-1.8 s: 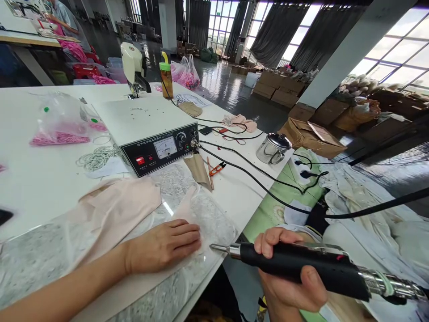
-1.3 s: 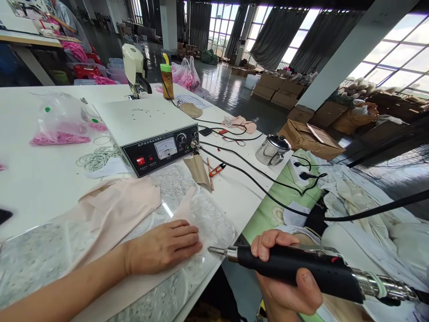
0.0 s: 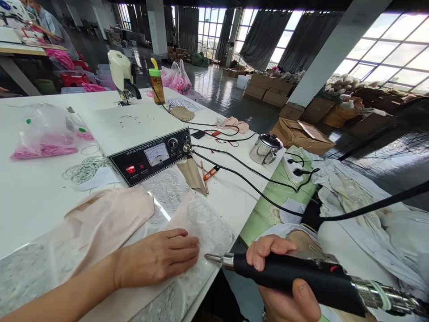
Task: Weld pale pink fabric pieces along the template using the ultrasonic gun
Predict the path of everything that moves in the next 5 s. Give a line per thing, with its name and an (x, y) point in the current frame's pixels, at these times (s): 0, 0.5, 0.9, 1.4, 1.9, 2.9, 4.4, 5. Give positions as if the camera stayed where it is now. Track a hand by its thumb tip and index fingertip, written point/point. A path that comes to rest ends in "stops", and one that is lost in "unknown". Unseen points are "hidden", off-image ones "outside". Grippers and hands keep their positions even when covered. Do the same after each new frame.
black ultrasonic welding gun: (305, 279) (304, 278) (300, 277) (306, 280) (302, 279) (301, 284) (313, 274) (306, 267)
left hand: (190, 262)/(201, 261) (190, 261)/(204, 260) (189, 262)/(201, 262) (191, 262)/(202, 262) (190, 262)/(203, 260) (190, 263)/(203, 261) (181, 254)/(203, 256) (178, 256)/(200, 256)
right hand: (301, 281)/(276, 255) (300, 282)/(274, 253) (299, 281)/(274, 254) (306, 282)/(279, 254) (297, 278)/(274, 253) (292, 288)/(272, 265) (291, 273)/(268, 253) (287, 270)/(268, 250)

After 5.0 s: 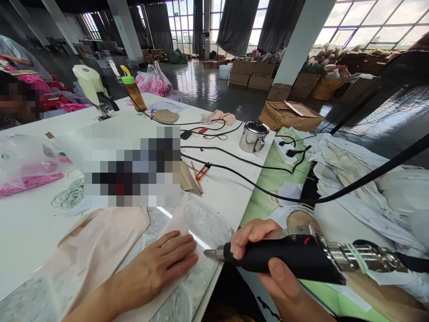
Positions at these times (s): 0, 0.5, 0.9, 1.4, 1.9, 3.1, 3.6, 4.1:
black ultrasonic welding gun: (292, 256) (279, 252) (278, 252) (278, 253) (276, 255) (261, 245) (275, 258) hidden
pale pink fabric piece: (158, 297) (158, 297) (158, 297) (158, 297) (158, 297) (158, 297) (163, 293) (165, 285)
left hand: (177, 263)/(200, 259) (178, 266)/(199, 259) (176, 263)/(197, 258) (175, 264)/(197, 258) (176, 265)/(196, 259) (176, 264)/(194, 258) (171, 259)/(193, 252) (167, 259)/(190, 251)
right hand: (273, 262)/(255, 244) (260, 257)/(243, 241) (258, 258)/(244, 241) (255, 259)/(243, 243) (253, 259)/(241, 245) (239, 250)/(229, 237) (252, 259)/(239, 248) unknown

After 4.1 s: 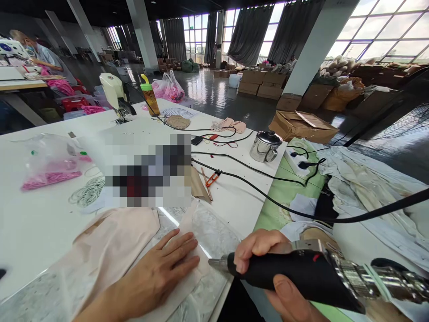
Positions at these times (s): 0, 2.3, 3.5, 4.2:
black ultrasonic welding gun: hidden hidden (291, 264) (275, 255)
pale pink fabric piece: (171, 293) (180, 306) stops
left hand: (177, 266)/(200, 260) (181, 286)/(202, 271) stops

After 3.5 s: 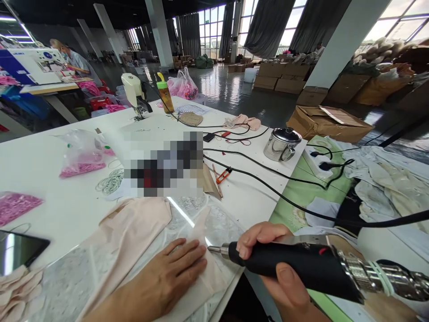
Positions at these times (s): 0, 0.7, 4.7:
black ultrasonic welding gun: (303, 266) (286, 255) (278, 267)
left hand: (189, 274)/(209, 264) (190, 275)/(209, 264) (209, 254)/(201, 243)
right hand: (281, 264)/(263, 244) (260, 257)/(249, 242) (294, 277)/(272, 254)

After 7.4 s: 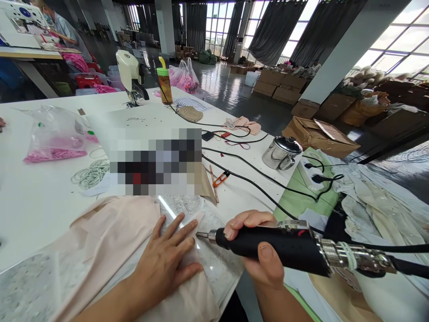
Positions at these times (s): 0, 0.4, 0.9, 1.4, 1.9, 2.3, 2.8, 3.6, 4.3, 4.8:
black ultrasonic welding gun: (282, 246) (275, 230) (282, 224) (293, 232) (289, 231) (289, 231) (288, 239) (288, 241) (321, 288) outside
pale pink fabric piece: (184, 293) (184, 293) (184, 293) (184, 293) (184, 293) (184, 293) (184, 293) (184, 293) (152, 315) outside
left hand: (196, 261)/(191, 249) (196, 259)/(190, 250) (195, 259)/(188, 250) (195, 260)/(188, 250) (196, 261)/(189, 250) (197, 261)/(188, 249) (197, 266)/(189, 249) (197, 266)/(188, 251) (140, 298)/(141, 292) outside
right hand: (263, 244)/(249, 228) (255, 223)/(248, 210) (251, 216)/(247, 204) (267, 232)/(255, 219) (258, 233)/(248, 218) (255, 233)/(247, 222) (263, 239)/(250, 226) (261, 239)/(249, 229) (304, 258)/(287, 232) outside/(161, 275)

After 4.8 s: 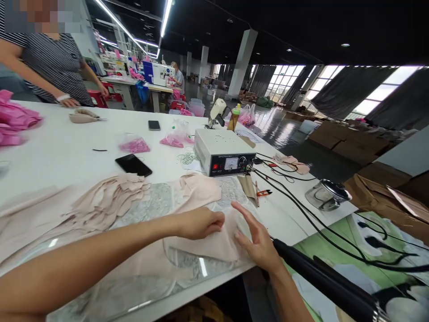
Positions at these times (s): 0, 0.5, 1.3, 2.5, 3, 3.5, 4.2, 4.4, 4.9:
pale pink fabric piece: (204, 240) (136, 242) (126, 256) (110, 264) (31, 219) (82, 199) stops
pale pink fabric piece: (198, 191) (198, 191) (198, 191) (198, 191) (198, 191) (193, 199) (186, 194) (184, 204) (181, 248)
left hand: (221, 230)/(217, 232) (134, 207)/(133, 216) (51, 266)/(92, 262) (82, 300)/(101, 272) outside/(8, 208) (126, 230)/(131, 218) (161, 196)/(164, 204) (171, 200)/(165, 214) (158, 250)/(159, 247)
right hand: (235, 235)/(234, 207) (195, 213)/(189, 214) (164, 288)/(151, 278) unknown

